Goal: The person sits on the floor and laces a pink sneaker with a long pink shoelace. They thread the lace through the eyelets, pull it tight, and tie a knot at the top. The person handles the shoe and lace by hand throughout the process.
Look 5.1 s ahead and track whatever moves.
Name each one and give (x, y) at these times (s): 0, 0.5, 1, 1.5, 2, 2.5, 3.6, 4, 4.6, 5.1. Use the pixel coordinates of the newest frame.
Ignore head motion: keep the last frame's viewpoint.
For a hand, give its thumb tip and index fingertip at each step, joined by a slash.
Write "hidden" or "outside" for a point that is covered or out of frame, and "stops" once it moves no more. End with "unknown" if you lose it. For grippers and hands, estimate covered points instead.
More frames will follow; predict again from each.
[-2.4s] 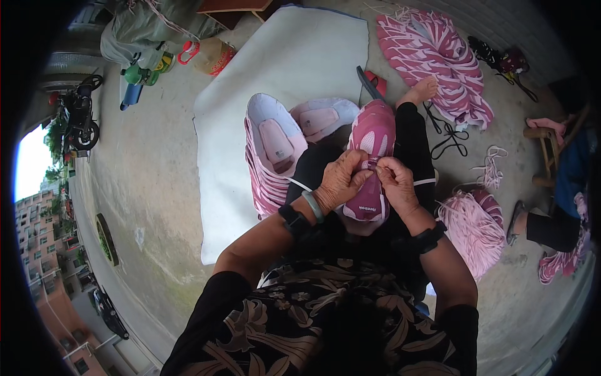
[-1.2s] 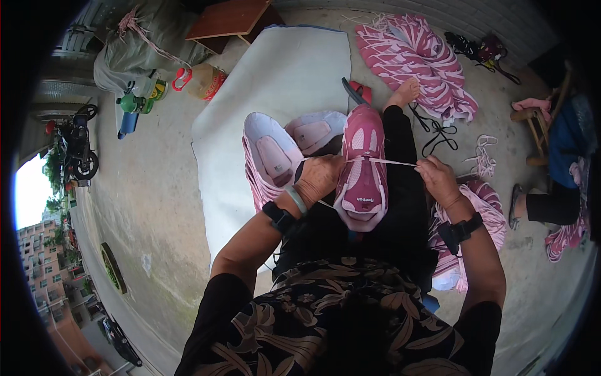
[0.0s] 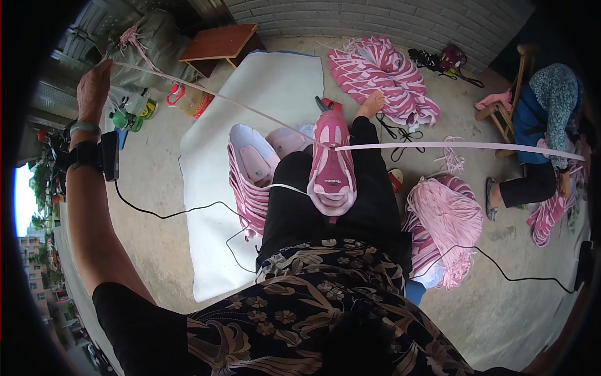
pink sneaker upper: (332, 162) (326, 157) (318, 149) (304, 136) (335, 159) (334, 159) stops
long pink shoelace: (336, 148) (330, 143) (321, 137) (305, 127) (338, 152) (338, 146) (324, 153) (323, 147) (326, 146) (325, 142)

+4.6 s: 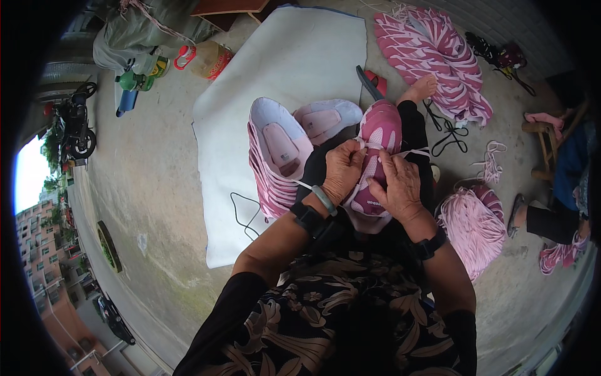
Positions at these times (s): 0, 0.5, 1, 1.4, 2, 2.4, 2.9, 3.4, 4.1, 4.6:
long pink shoelace: (373, 147) (374, 145) (375, 145) (371, 146) (364, 151) (358, 147) (376, 153) (382, 160) (372, 158) (374, 160)
left hand: (364, 152)/(363, 151) (372, 164)/(371, 146) (362, 164)/(355, 146) (361, 165)/(361, 150) (362, 160)/(372, 151) (357, 159)/(365, 154) (365, 159)/(365, 153) (372, 158)/(377, 141) (339, 131)/(343, 137) (362, 161)/(363, 150)
right hand: (373, 183)/(384, 150) (373, 181)/(385, 150) (371, 175)/(381, 147) (370, 161)/(384, 146) (373, 159)/(370, 150) (367, 163)/(367, 162) (460, 260)/(463, 264) (431, 217)/(435, 206) (426, 226)/(424, 221) (454, 295)/(452, 281)

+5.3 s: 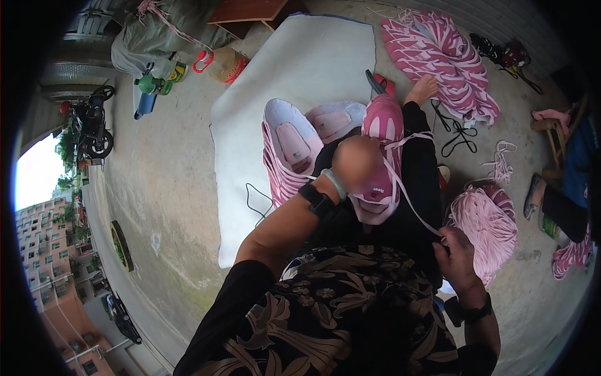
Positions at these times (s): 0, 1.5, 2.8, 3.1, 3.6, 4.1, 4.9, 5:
long pink shoelace: (387, 157) (384, 153) (378, 148) (375, 147) (372, 146) (376, 149) stops
left hand: (375, 147)/(373, 144) (378, 144)/(373, 150) (360, 136)/(358, 147) (363, 139)/(356, 151) (343, 130)/(340, 128) (363, 141)/(364, 137) (367, 150)/(365, 139) (365, 148)/(362, 136)
right hand: (438, 246)/(442, 233) (408, 177)/(408, 157) (382, 177)/(380, 168) (382, 183)/(381, 178) (375, 167)/(374, 160) (401, 223)/(398, 212) (423, 222)/(426, 220) (410, 193)/(418, 185)

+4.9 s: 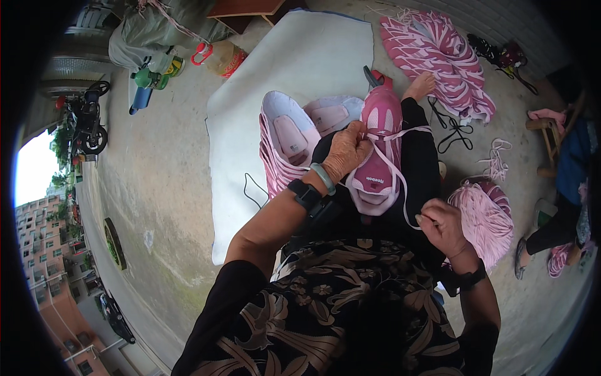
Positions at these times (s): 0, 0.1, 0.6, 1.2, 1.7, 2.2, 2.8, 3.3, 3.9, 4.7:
pink sneaker upper: (378, 152) (376, 152) (379, 155) (380, 156) (378, 152) (378, 153) (382, 203) (379, 184) (382, 151) (382, 151)
long pink shoelace: (377, 141) (377, 142) (392, 142) (391, 146) (402, 145) (383, 143) (389, 213) (383, 175) (389, 143) (392, 150)
left hand: (365, 142)/(363, 131) (364, 140)/(360, 129) (393, 151)/(372, 95) (383, 150)/(378, 106) (389, 152)/(391, 145) (197, 179)/(200, 186) (95, 192)/(97, 174) (112, 129)/(118, 133) (378, 153)/(382, 145) (391, 160)/(389, 142)
right hand: (423, 213)/(426, 211) (410, 183)/(418, 176) (394, 166)/(400, 129) (401, 158)/(395, 141) (400, 152)/(393, 140) (410, 181)/(410, 171) unknown

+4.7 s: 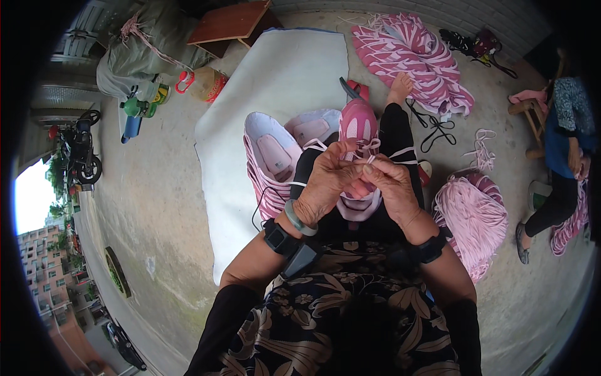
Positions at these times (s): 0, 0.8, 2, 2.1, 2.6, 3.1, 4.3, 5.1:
long pink shoelace: (364, 156) (387, 202) (366, 153) (365, 151) (364, 147) (366, 148) (357, 151) (362, 154)
left hand: (364, 166)/(362, 149) (380, 226)/(389, 217) (370, 222)/(365, 225) (371, 222)/(366, 224) (377, 210)/(368, 210) (375, 208)/(368, 208) (405, 228)/(405, 219) (243, 175)/(246, 173)
right hand: (367, 168)/(361, 168) (547, 118)/(540, 114) (380, 152)/(379, 149) (381, 154)/(377, 147) (375, 142)/(376, 139) (379, 143)/(383, 145) (380, 189)/(377, 174) (460, 203)/(465, 201)

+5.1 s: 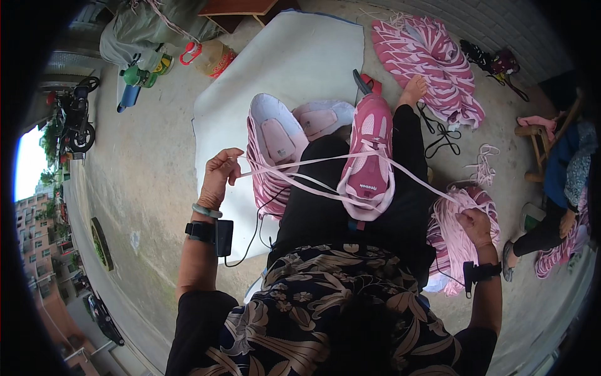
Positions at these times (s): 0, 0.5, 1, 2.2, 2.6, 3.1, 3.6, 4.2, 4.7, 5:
left hand: (244, 160)/(247, 158) (346, 160)/(356, 142) (348, 151)/(346, 156) (122, 160)/(122, 171) (326, 176)/(324, 183) (346, 141)/(346, 150) (340, 140)/(338, 151) (353, 142)/(354, 146) (354, 143)/(354, 147) (356, 139)/(351, 140)
right hand: (459, 216)/(464, 214) (402, 173)/(398, 159) (405, 171)/(407, 163) (553, 217)/(550, 219) (410, 177)/(404, 182) (403, 133)/(399, 131) (393, 146)/(393, 144) (388, 150)/(396, 148) (385, 164)/(396, 159) (385, 168)/(397, 161)

